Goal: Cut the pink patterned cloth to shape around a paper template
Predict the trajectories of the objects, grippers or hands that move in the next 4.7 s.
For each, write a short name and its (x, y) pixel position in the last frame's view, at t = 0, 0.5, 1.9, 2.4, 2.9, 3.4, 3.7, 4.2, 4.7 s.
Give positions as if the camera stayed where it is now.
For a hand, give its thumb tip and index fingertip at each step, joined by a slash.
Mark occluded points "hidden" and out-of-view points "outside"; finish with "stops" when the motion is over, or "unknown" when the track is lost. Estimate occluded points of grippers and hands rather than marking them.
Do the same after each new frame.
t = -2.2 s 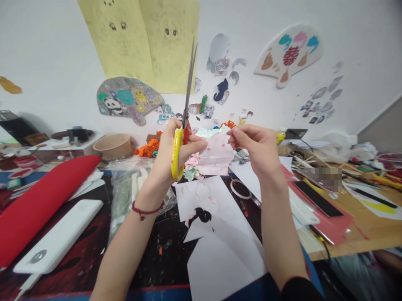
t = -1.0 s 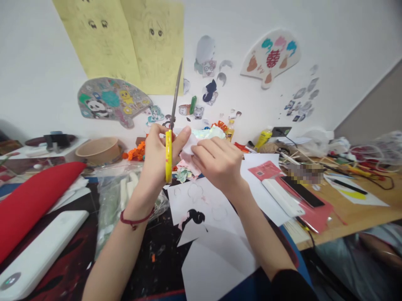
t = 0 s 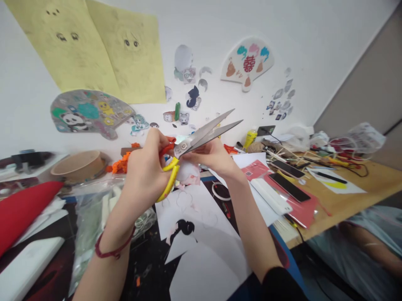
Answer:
scissors with yellow and red handles: (180, 150) (173, 147) (161, 143) (158, 143) (153, 142) (159, 144) (162, 146) (155, 142) (153, 138)
pink patterned cloth with white paper template: (188, 167) (186, 166) (185, 164) (182, 168) (178, 170) (178, 171) (178, 174) (178, 171) (185, 160)
left hand: (176, 165)/(164, 151) (180, 162)/(157, 148) (179, 159)/(151, 148) (178, 160)/(149, 148) (173, 158)/(147, 149) (179, 157)/(147, 152) (180, 158)/(150, 153) (176, 157)/(143, 151) (172, 151)/(144, 149)
right hand: (183, 158)/(179, 152) (176, 157)/(183, 154) (188, 155)/(195, 153) (185, 161)/(189, 155) (189, 164)/(191, 162) (182, 159)/(183, 157) (180, 158)/(183, 154) (181, 173)/(181, 169) (181, 158)/(188, 159)

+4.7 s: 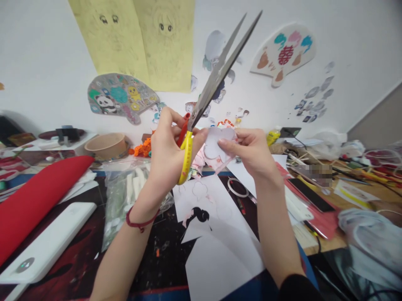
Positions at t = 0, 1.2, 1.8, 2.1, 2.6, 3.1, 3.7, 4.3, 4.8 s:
scissors with yellow and red handles: (193, 120) hidden (195, 122) (202, 126) (195, 124) (194, 125) (201, 130) (167, 117) (169, 114)
pink patterned cloth with white paper template: (219, 146) (221, 144) (227, 137) (225, 138) (218, 152) (220, 154) (224, 161) (196, 142) (191, 139)
right hand: (218, 144)/(221, 147) (220, 134)/(228, 146) (227, 129)/(233, 139) (226, 130)/(235, 144) (219, 142)/(229, 155) (222, 141)/(223, 146) (216, 151)/(217, 153) (189, 161)/(192, 120) (199, 141)/(209, 159)

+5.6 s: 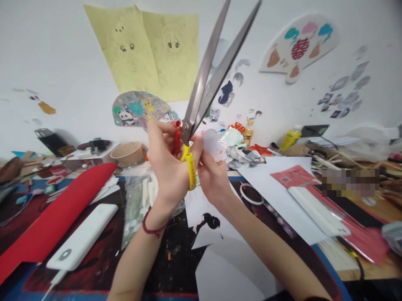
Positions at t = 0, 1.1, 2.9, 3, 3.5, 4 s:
scissors with yellow and red handles: (187, 130) (182, 126) (212, 152) (214, 152) (218, 151) (197, 132)
pink patterned cloth with white paper template: (212, 145) (223, 149) (299, 132) (298, 133) (290, 136) (267, 144)
left hand: (218, 142)/(178, 137) (212, 143)/(179, 136) (219, 182)/(206, 157) (219, 181)/(205, 153) (220, 174)/(206, 149) (221, 148)/(197, 135)
right hand: (202, 146)/(199, 138) (207, 145)/(215, 125) (268, 127)/(283, 128) (265, 127)/(280, 127) (252, 134)/(266, 133) (237, 142)/(249, 133)

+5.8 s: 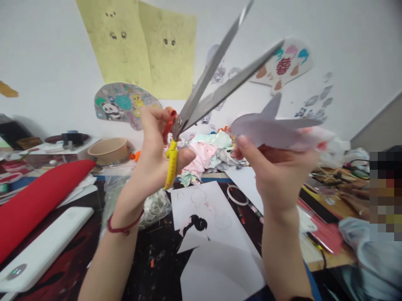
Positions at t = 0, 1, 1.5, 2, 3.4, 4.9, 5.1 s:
scissors with yellow and red handles: (179, 125) (208, 151) (210, 151) (210, 152) (214, 153) stops
pink patterned cloth with white paper template: hidden (307, 136) (311, 141) (308, 142) (313, 144) stops
left hand: (203, 156)/(175, 127) (211, 168)/(190, 147) (215, 169)/(189, 149) (219, 170)/(190, 147) (222, 166)/(190, 149) stops

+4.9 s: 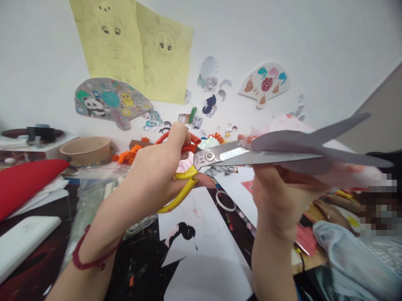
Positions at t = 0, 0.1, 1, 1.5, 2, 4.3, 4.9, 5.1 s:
scissors with yellow and red handles: (209, 156) (210, 156) (211, 158) (213, 159) (197, 145) (180, 129) (177, 130) (176, 129)
pink patterned cloth with white paper template: (301, 150) (301, 150) (306, 150) (310, 151) (295, 142) (240, 149) (233, 151) (232, 152)
left hand: (216, 168)/(186, 148) (216, 167)/(186, 149) (214, 172)/(185, 151) (218, 176)/(186, 153) (208, 161)/(189, 149) (223, 151)/(190, 152) (216, 152)/(184, 147) (216, 152)/(182, 143)
right hand: (242, 160)/(302, 140) (242, 160)/(331, 138) (248, 156)/(304, 139) (247, 154)/(303, 146) (249, 145)/(267, 141) (212, 164)/(220, 164) (209, 163)/(216, 158) (211, 160)/(216, 161)

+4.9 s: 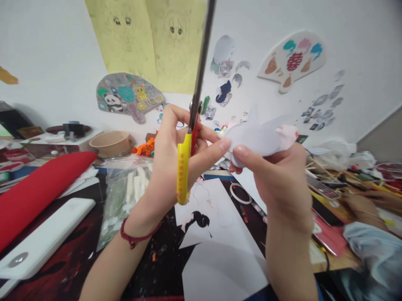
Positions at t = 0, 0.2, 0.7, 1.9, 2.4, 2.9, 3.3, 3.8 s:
scissors with yellow and red handles: (193, 117) (192, 117) (188, 115) (223, 140) (226, 150) (202, 121) (189, 110) (201, 120)
pink patterned cloth with white paper template: (258, 139) (255, 140) (253, 139) (236, 153) (226, 174) (219, 152) (225, 148) (222, 156)
left hand: (236, 141)/(201, 135) (237, 140)/(199, 132) (225, 134)/(192, 126) (221, 155)/(202, 136) (208, 157)/(205, 143) (218, 137)/(188, 128) (217, 135)/(182, 121) (225, 145)/(196, 128)
right hand: (228, 153)/(236, 147) (231, 150)/(236, 151) (232, 147)/(235, 152) (215, 153)/(218, 139) (212, 160)/(220, 150) (223, 142)/(226, 146) (233, 132)/(237, 133) (227, 143)/(233, 140)

